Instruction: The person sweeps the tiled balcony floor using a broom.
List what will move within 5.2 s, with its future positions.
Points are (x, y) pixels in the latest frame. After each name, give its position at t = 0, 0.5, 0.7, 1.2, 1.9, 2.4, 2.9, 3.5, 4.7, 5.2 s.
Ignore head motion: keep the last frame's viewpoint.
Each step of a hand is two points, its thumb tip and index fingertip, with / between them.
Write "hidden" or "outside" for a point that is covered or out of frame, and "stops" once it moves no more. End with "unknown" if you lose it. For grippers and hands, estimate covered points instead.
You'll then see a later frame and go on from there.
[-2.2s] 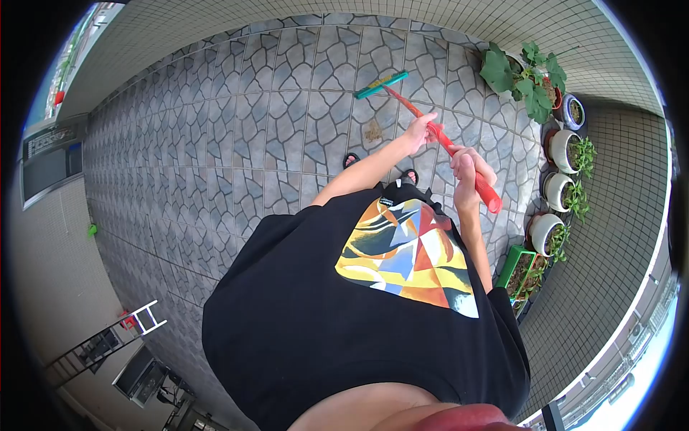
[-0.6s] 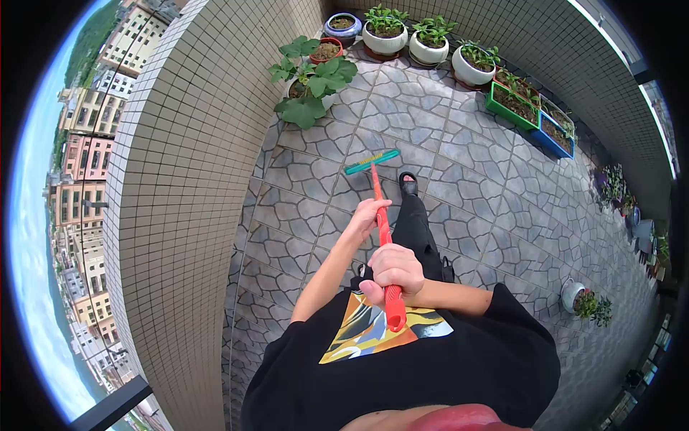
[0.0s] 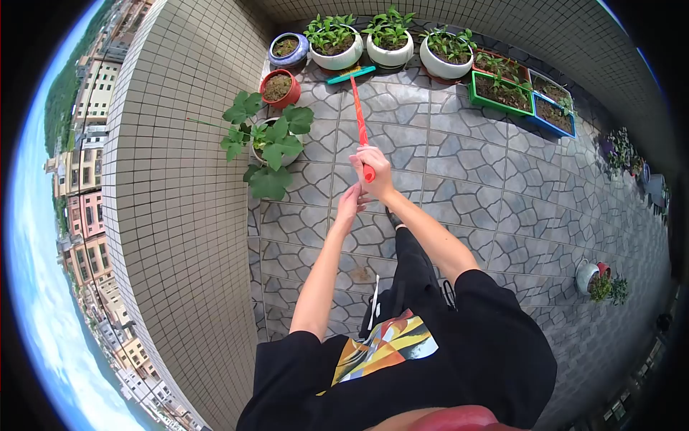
broom with red handle and green head: (360, 116) (352, 198) (342, 299) (324, 360) (340, 118) (344, 139) (318, 300) (388, 217) (381, 243) (426, 144)
left hand: (360, 185)/(364, 182) (362, 290)/(351, 278) (362, 293)/(341, 283) (331, 349)/(334, 353) (357, 135)/(354, 142) (369, 156)/(357, 169) (338, 302)/(326, 307) (393, 242)/(388, 238) (388, 238)/(394, 242) (443, 160)/(435, 169)
right hand: (350, 161)/(358, 166) (345, 233)/(354, 242) (330, 336)/(343, 337) (306, 417)/(318, 410) (317, 207)/(335, 199) (333, 186)/(349, 192) (289, 354)/(310, 348) (365, 306)/(389, 301) (355, 317)/(378, 316) (400, 229)/(421, 233)

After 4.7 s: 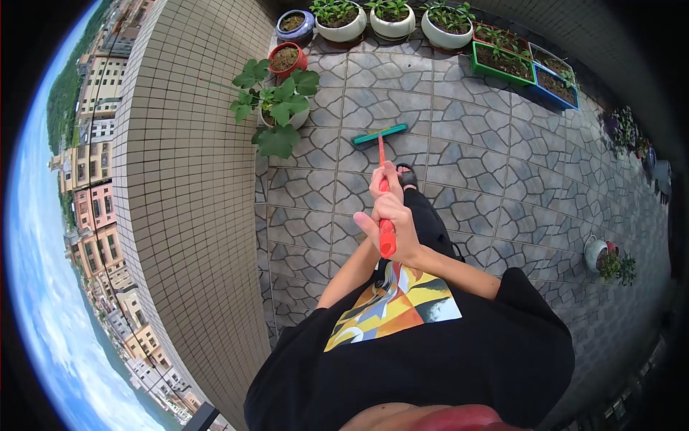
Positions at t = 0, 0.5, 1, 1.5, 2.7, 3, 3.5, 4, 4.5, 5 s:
broom with red handle and green head: (382, 158) (419, 69) (404, 80) (333, 192) (316, 302) (291, 301) (283, 241) (339, 257) (332, 216) (347, 112)
left hand: (390, 163)/(397, 172) (438, 89)/(432, 99) (416, 107)/(403, 117) (348, 185)/(340, 201) (351, 274)/(350, 285) (296, 266)/(301, 275) (374, 299)/(375, 298) (371, 308)/(374, 306) (390, 171)/(405, 158) (358, 117)/(360, 121)
right hand: (356, 222)/(380, 224) (398, 130)/(418, 136) (384, 129)/(402, 129) (324, 220)/(340, 206) (337, 333)/(348, 332) (295, 339)/(306, 329) (301, 247)/(310, 244) (357, 252)/(376, 254) (412, 279)/(424, 269) (356, 169)/(366, 167)

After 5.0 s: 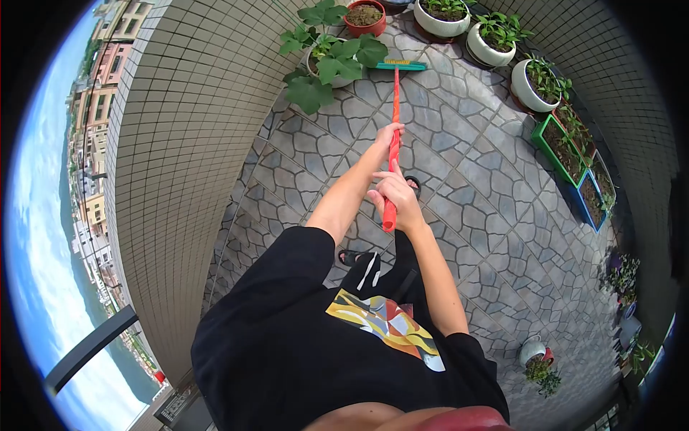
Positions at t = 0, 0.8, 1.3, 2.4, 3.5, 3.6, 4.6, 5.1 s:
broom with red handle and green head: (396, 119) (340, 185) (313, 229) (313, 268) (261, 330) (247, 334) (222, 399) (227, 426)
left hand: (404, 124)/(402, 130) (370, 180)/(372, 188) (350, 222)/(353, 227) (349, 252)/(349, 251) (347, 322)/(347, 319) (351, 325)/(353, 323) (262, 378)/(264, 374) (266, 391)/(269, 380)
right hand: (371, 192)/(382, 196) (339, 271)/(353, 281) (325, 289)/(336, 299) (308, 326)/(322, 337) (265, 333)/(282, 342) (228, 324)/(243, 331) (217, 399)/(217, 396) (226, 428)/(225, 422)

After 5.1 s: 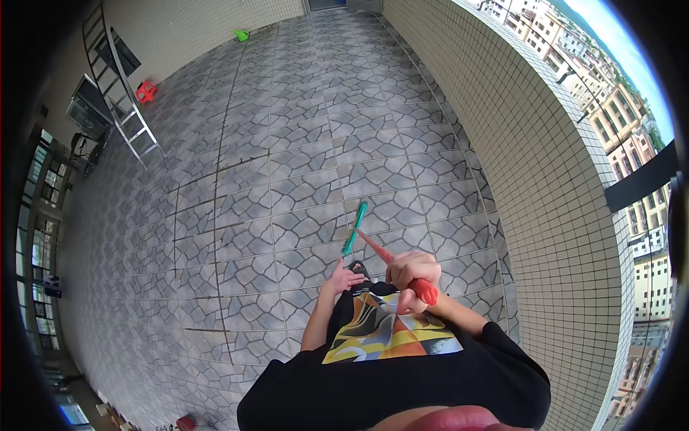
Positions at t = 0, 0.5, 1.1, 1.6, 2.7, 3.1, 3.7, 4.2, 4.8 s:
broom with red handle and green head: (381, 252) (346, 154) (321, 105) (339, 69) outside outside outside outside outside
left hand: (340, 256)/(356, 274) (325, 192)/(323, 195) (322, 127)/(322, 128) (312, 78)/(312, 77) (323, 23)/(322, 23) (330, 20)/(329, 19) (343, 2)/(341, 3) outside outside
right hand: (394, 301)/(409, 291) (413, 72)/(413, 88) outside outside outside outside outside outside outside

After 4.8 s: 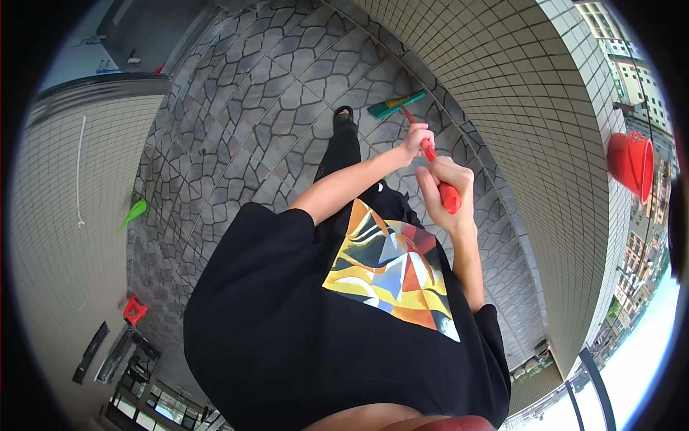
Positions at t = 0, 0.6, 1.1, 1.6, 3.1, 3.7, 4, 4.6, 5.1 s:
broom with red handle and green head: (413, 122) (341, 172) (291, 131) (379, 224) (232, 172) (217, 204) (109, 182) (146, 155) (246, 295)
left hand: (430, 136)/(424, 123) (346, 151)/(345, 128) (306, 127)/(313, 116) (391, 207)/(397, 194) (268, 188)/(258, 179) (256, 177)/(261, 174) (169, 149)/(160, 147) (254, 285)/(257, 285) (298, 250)/(290, 231)
right hand: (419, 168)/(435, 184) (312, 263)/(345, 262) (232, 158)/(247, 173) (315, 266)/(341, 284) (261, 171)/(274, 184) (164, 247)/(188, 257) (113, 189)/(131, 189) (151, 157)/(161, 153) (270, 317)/(281, 326)

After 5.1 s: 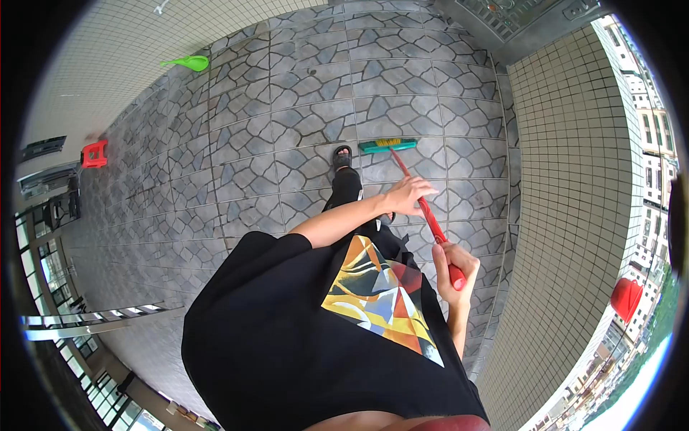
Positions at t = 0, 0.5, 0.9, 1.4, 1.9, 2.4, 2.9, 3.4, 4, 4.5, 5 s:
broom with red handle and green head: (424, 205) (431, 83) (417, 7) (439, 97) (445, 249) (499, 110) (458, 134) (415, 270) (377, 169) (374, 262) (366, 342)
left hand: (422, 213)/(437, 191) (460, 131)/(468, 101) (301, 167)/(292, 170) (337, 158)/(337, 165) (456, 213)/(441, 239) (367, 132)/(367, 134) (265, 196)/(261, 200) (405, 260)/(423, 254) (374, 172)/(374, 161) (378, 245)/(383, 246) (371, 328)/(373, 322)
right hand: (440, 247)/(445, 264) (482, 148)/(464, 167) (427, 19)/(426, 29) (447, 115)/(446, 128) (460, 299)/(453, 307) (495, 86)/(487, 94) (458, 147)/(457, 158) (427, 332)/(423, 344) (336, 249)/(355, 260) (354, 319)/(351, 329) (308, 364)/(315, 378)

